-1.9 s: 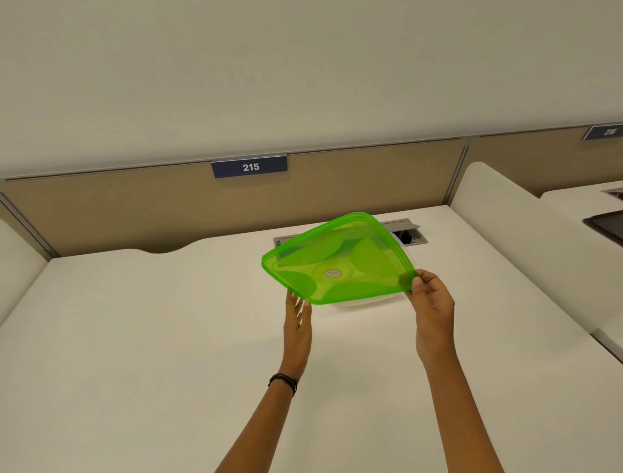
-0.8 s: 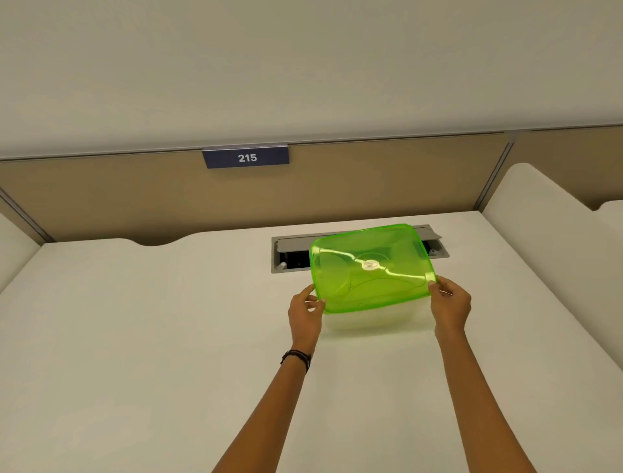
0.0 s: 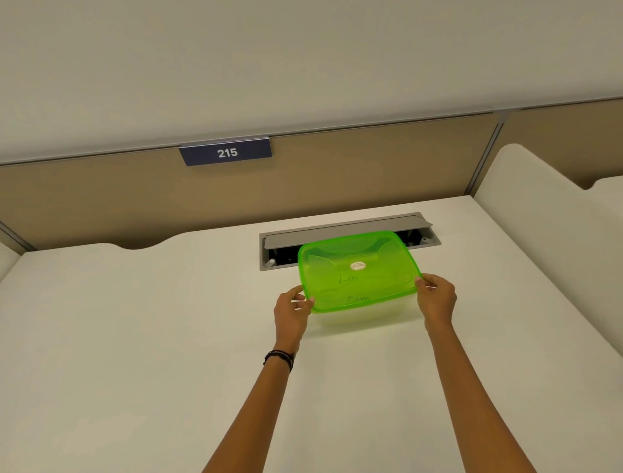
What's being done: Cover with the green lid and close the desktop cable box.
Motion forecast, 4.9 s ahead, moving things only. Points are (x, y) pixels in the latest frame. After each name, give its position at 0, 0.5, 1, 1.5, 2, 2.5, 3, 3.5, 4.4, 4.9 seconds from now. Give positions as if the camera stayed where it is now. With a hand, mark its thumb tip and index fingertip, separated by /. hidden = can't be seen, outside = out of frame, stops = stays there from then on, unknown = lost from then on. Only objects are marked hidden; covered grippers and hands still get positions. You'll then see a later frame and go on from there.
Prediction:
translucent green plastic lid: (359, 269) (358, 271) (358, 270) (358, 269) (360, 268) (360, 268) (360, 266) (361, 268) (358, 290) (354, 300)
clear plastic container: (357, 294) (357, 294) (357, 294) (357, 294) (357, 294) (357, 294) (357, 294) (361, 289) (359, 310) (357, 322)
left hand: (311, 297)/(302, 287) (310, 298)/(300, 288) (312, 298)/(301, 287) (309, 295)/(301, 284) (311, 293)/(303, 280) (310, 294)/(303, 279) (312, 293)/(303, 279) (311, 292)/(304, 277) (308, 315)/(300, 293) (300, 282)/(288, 274)
right hand: (418, 278)/(421, 277) (417, 280)/(419, 278) (418, 280)/(420, 278) (417, 280)/(419, 278) (418, 282)/(420, 281) (417, 282)/(420, 281) (416, 281)/(414, 285) (417, 282)/(419, 286) (417, 309)/(420, 315) (408, 281)/(420, 283)

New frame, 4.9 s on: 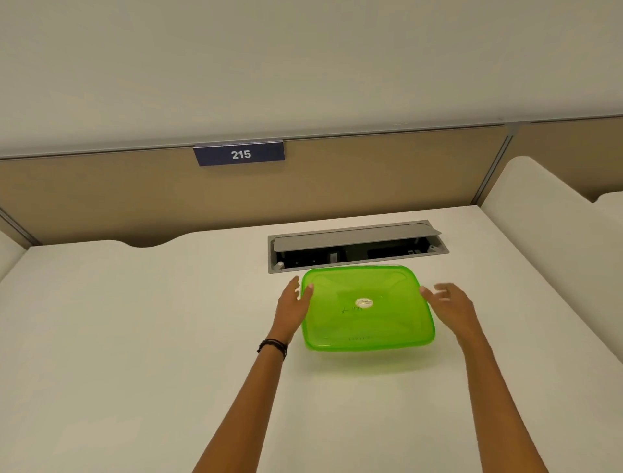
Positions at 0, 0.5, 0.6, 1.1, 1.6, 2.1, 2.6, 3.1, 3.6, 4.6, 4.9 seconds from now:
left hand: (313, 286)/(299, 277) (304, 279)/(304, 272) (305, 279)/(304, 271) (306, 277)/(306, 272) (307, 279)/(307, 274) (306, 279)/(307, 274) (306, 280)/(306, 275) (309, 279)/(308, 276) (307, 289)/(303, 283) (305, 304)/(302, 313) (305, 305)/(302, 312)
right hand: (420, 288)/(431, 291) (411, 276)/(413, 269) (412, 275)/(412, 268) (410, 272)/(410, 268) (412, 272)/(411, 271) (412, 271)/(410, 270) (414, 265)/(408, 280) (411, 264)/(417, 284) (421, 283)/(422, 304) (433, 300)/(434, 325) (431, 299)/(434, 324)

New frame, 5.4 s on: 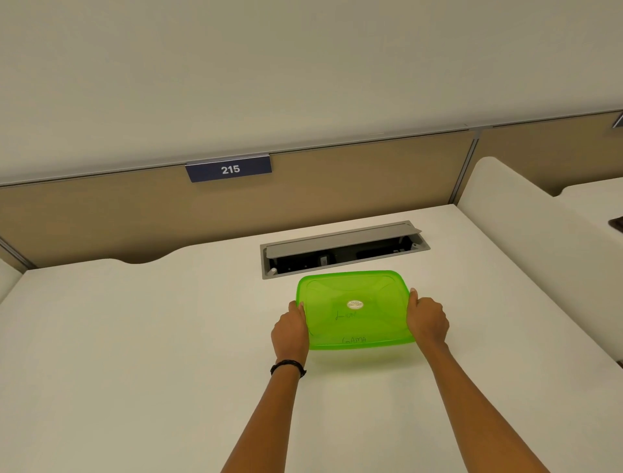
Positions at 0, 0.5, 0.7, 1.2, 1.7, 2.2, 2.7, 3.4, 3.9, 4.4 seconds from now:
translucent green plastic lid: (355, 308) (355, 308) (356, 308) (355, 308) (356, 308) (357, 308) (356, 308) (356, 306) (356, 302) (363, 273)
clear plastic container: (355, 328) (355, 327) (357, 328) (356, 328) (357, 328) (357, 328) (355, 327) (356, 326) (356, 322) (364, 292)
left hand: (299, 304)/(295, 310) (299, 304)/(295, 311) (301, 305)/(296, 311) (301, 306)/(297, 313) (301, 312)/(300, 323) (299, 307)/(297, 315) (298, 308)/(296, 315) (298, 305)/(294, 307) (351, 340)/(344, 309) (361, 306)/(353, 280)
right hand: (415, 290)/(416, 316) (415, 289)/(416, 316) (415, 290)/(418, 315) (416, 293)/(416, 313) (424, 300)/(421, 320) (423, 298)/(416, 320) (424, 303)/(419, 316) (365, 314)/(365, 295) (366, 335)/(364, 318) (384, 299)/(375, 289)

